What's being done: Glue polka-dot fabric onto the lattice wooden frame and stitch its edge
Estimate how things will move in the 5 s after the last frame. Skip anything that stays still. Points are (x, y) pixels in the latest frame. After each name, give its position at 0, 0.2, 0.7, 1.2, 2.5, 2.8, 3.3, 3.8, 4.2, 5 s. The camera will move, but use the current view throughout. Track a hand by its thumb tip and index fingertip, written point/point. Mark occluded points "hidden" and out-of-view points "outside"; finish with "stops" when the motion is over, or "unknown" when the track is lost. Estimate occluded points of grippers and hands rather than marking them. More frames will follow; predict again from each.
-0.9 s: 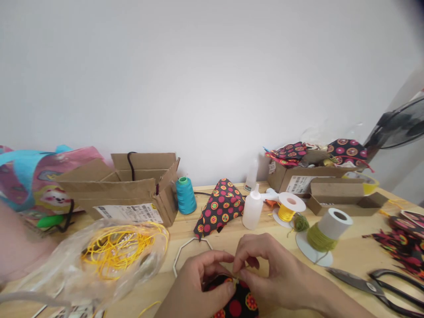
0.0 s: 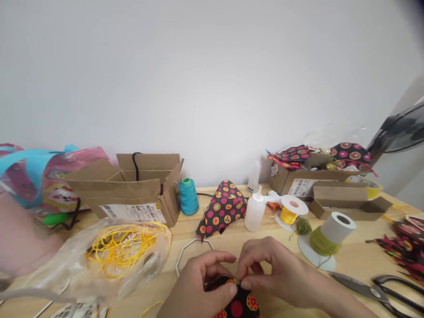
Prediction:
left hand: (236, 285)/(236, 260) (236, 285)/(236, 260) (238, 293)/(237, 264) (240, 294)/(238, 264) (238, 289)/(239, 263) (240, 284)/(239, 262) (238, 284)/(238, 259) (235, 286)/(236, 260) (233, 288)/(236, 261) (235, 283)/(236, 259)
right hand: (241, 285)/(237, 283) (241, 278)/(237, 280) (243, 275)/(237, 286) (242, 282)/(235, 291) (243, 284)/(238, 292) (243, 283)/(238, 288) (245, 281)/(237, 273) (251, 267)/(244, 269) (252, 258)/(247, 258) (240, 278)/(242, 284)

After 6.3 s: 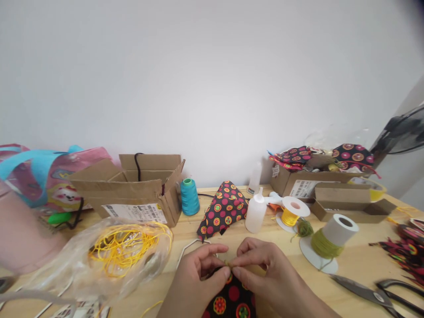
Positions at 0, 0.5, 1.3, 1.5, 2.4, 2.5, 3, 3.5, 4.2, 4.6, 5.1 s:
round black polka-dot fabric-covered frame: (231, 297) (232, 298) (235, 303) (233, 302) (233, 301) (234, 302) (234, 303) (235, 308) (236, 303) (233, 297) (233, 298)
left hand: (231, 270)/(228, 252) (231, 270)/(230, 247) (235, 276)/(234, 252) (233, 280)/(233, 252) (234, 279)/(232, 251) (233, 271)/(233, 252) (237, 283)/(233, 253) (240, 284)/(236, 253) (236, 281)/(233, 252) (234, 277)/(233, 255) (233, 278)/(233, 259)
right hand: (233, 269)/(222, 269) (234, 264)/(231, 275) (241, 270)/(237, 277) (240, 271)/(238, 278) (243, 290)/(236, 277) (244, 289)/(236, 278) (243, 273)/(234, 266) (245, 276)/(239, 275) (236, 270)/(235, 264) (238, 287)/(236, 277) (236, 266)/(235, 271)

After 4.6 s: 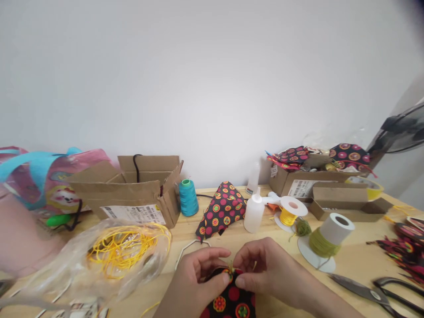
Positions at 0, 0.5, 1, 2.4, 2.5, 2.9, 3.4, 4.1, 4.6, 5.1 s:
round black polka-dot fabric-covered frame: (231, 297) (230, 298) (231, 303) (232, 307) (231, 307) (229, 309) (227, 299) (233, 294) (236, 294) (232, 285)
left hand: (231, 276)/(231, 255) (231, 278)/(231, 259) (232, 279)/(232, 261) (230, 293)/(238, 262) (231, 291)/(238, 263) (231, 289)/(236, 260) (229, 274)/(229, 245) (233, 270)/(232, 256) (232, 266)/(228, 240) (225, 254)/(221, 232)
right hand: (236, 287)/(234, 276) (234, 266)/(233, 271) (242, 276)/(237, 277) (247, 279)/(241, 290) (249, 280)/(244, 291) (246, 281)/(241, 288) (256, 229)/(262, 257) (233, 268)/(240, 275) (232, 263)/(242, 272) (230, 260)/(229, 263)

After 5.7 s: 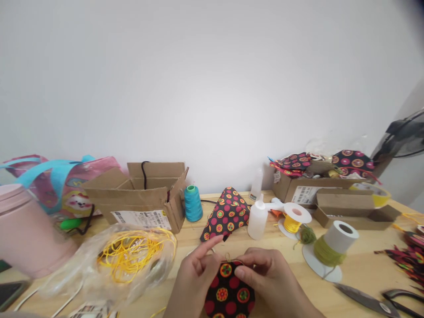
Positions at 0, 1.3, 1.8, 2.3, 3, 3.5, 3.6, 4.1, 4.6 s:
round black polka-dot fabric-covered frame: (229, 292) (238, 287) (230, 281) (226, 283) (231, 288) (231, 289) (230, 290) (233, 286) (241, 292)
left hand: (221, 248)/(222, 235) (239, 275)/(241, 273) (228, 255)/(229, 254) (226, 258)/(228, 258) (222, 256)/(224, 264) (232, 265)/(234, 263) (231, 264)/(237, 260) (228, 261)/(229, 257) (240, 270)/(246, 267)
right hand: (233, 268)/(230, 271) (247, 239)/(237, 255) (235, 259)/(226, 254) (233, 267)/(226, 274) (237, 268)/(238, 286) (236, 269)/(236, 282) (236, 270)/(236, 286) (242, 255)/(237, 279) (243, 255)/(246, 274)

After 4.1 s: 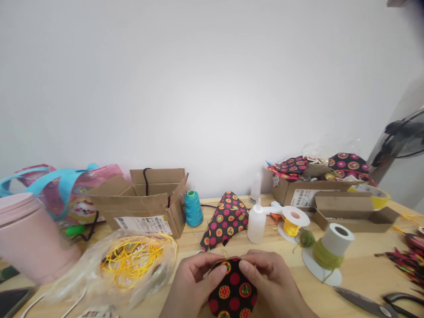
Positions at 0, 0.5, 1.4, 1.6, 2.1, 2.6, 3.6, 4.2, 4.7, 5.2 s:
round black polka-dot fabric-covered frame: (232, 289) (239, 295) (227, 278) (226, 284) (226, 291) (226, 291) (233, 253) (231, 245) stops
left hand: (227, 264)/(228, 261) (238, 273)/(244, 270) (219, 252)/(217, 245) (220, 253)/(220, 253) (215, 250)/(222, 262) (222, 262)/(221, 277) (200, 240)/(201, 240) (225, 256)/(227, 257) (234, 264)/(233, 271) (244, 278)/(238, 283)
right hand: (240, 259)/(236, 282) (241, 259)/(245, 278) (241, 249)/(234, 257) (231, 267)/(232, 281) (230, 273)/(237, 290) (232, 276)/(232, 290) (247, 241)/(240, 254) (245, 243)/(235, 242) (246, 242)/(238, 248) (245, 243)/(239, 250)

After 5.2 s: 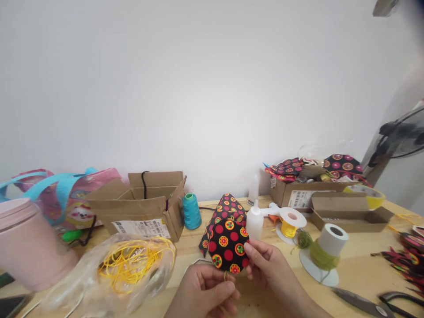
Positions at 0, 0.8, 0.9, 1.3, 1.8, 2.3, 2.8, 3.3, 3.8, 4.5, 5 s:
round black polka-dot fabric-covered frame: (229, 247) (233, 242) (232, 242) (229, 246) (221, 285) (231, 302) (232, 305) (233, 305) (233, 306) (232, 300) (230, 296)
left hand: (241, 280)/(236, 285) (230, 269)/(229, 272) (229, 268)/(227, 269) (219, 254)/(217, 246) (213, 253)/(213, 247) (231, 268)/(233, 271) (231, 269)/(234, 277) (231, 267)/(236, 275) (232, 271)/(235, 281) (228, 264)/(230, 261) (226, 266)/(222, 245)
right hand: (243, 245)/(237, 252) (243, 245)/(240, 249) (242, 245)/(239, 247) (232, 261)/(225, 260) unknown

